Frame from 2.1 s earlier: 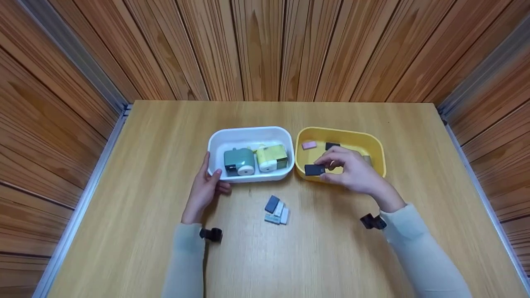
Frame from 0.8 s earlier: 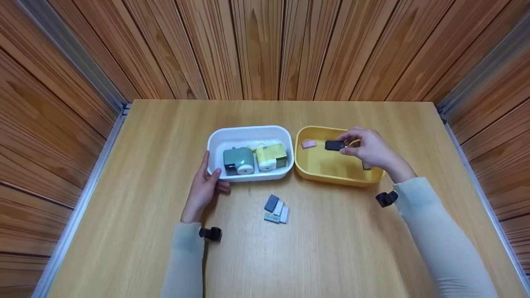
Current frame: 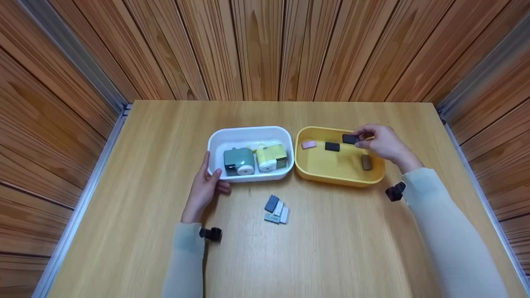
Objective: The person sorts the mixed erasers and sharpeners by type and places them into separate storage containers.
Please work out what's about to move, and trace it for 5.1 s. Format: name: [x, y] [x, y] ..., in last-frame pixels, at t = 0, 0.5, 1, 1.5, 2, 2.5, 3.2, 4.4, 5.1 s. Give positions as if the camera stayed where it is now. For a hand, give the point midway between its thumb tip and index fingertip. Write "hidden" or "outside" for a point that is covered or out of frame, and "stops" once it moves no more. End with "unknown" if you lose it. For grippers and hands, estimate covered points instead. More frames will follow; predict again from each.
right hand: [359, 141] [364, 141] [365, 142] [365, 142] [365, 142] [359, 146] [342, 157] [315, 194] [292, 208]

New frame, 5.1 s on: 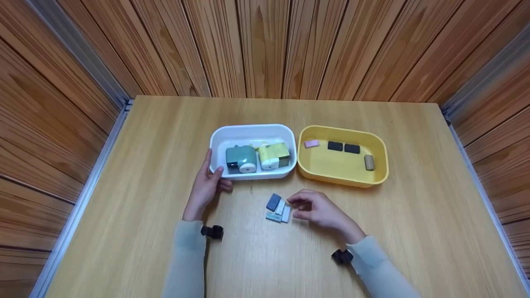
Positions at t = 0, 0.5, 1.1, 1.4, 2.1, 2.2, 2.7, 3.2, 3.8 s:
white eraser: [286, 214] [287, 217] [287, 221] [287, 223] [288, 222] [288, 222] [290, 214] [298, 202] [308, 185]
right hand: [294, 208] [293, 213] [293, 220] [293, 221] [295, 221] [295, 221] [298, 214] [305, 203] [314, 187]

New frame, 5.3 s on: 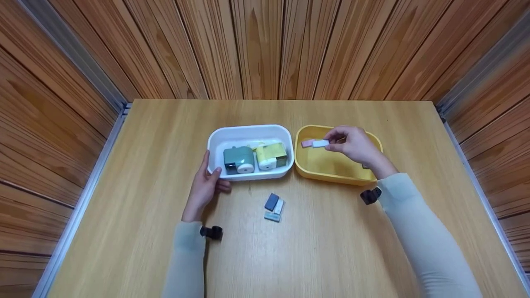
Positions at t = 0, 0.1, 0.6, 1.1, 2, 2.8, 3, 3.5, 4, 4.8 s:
white eraser: [320, 143] [321, 142] [322, 141] [327, 155] stops
right hand: [330, 145] [330, 144] [331, 143] [333, 145] [333, 148] [315, 165] [308, 172] [296, 188] [287, 198] [284, 212]

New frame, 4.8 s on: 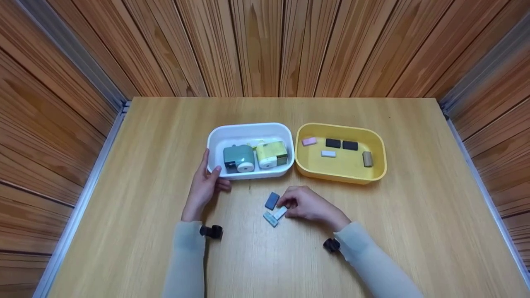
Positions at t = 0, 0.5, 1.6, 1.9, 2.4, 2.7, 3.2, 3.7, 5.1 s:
pale blue-white eraser: [280, 213] [281, 213] [286, 201] [289, 196] [295, 188] [302, 182] [314, 174] [326, 166] [351, 143]
right hand: [284, 211] [286, 213] [291, 203] [294, 197] [301, 188] [307, 183] [320, 175] [333, 168] [359, 145]

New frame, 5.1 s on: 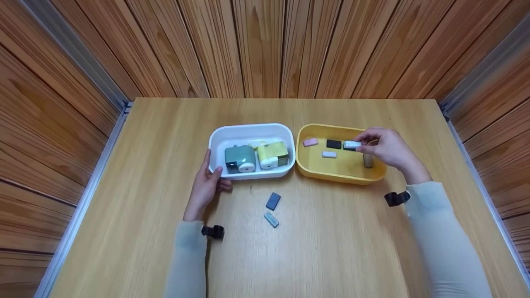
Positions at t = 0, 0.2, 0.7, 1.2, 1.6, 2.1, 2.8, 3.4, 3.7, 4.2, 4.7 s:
right hand: [360, 146] [362, 143] [365, 141] [366, 139] [366, 140] [364, 142] [348, 152] [324, 169] [313, 174] [297, 186] [281, 198]

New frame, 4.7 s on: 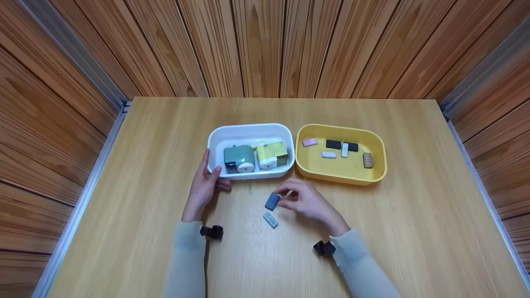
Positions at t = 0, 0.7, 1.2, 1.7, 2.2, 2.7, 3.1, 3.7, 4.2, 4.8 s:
light green printed eraser: [270, 220] [270, 220] [269, 223] [269, 225] [268, 227] [267, 227] [268, 223] [278, 213] [287, 201] [297, 187]
right hand: [280, 199] [272, 217] [272, 224] [270, 227] [268, 229] [268, 228] [271, 223] [280, 213] [288, 202] [298, 189]

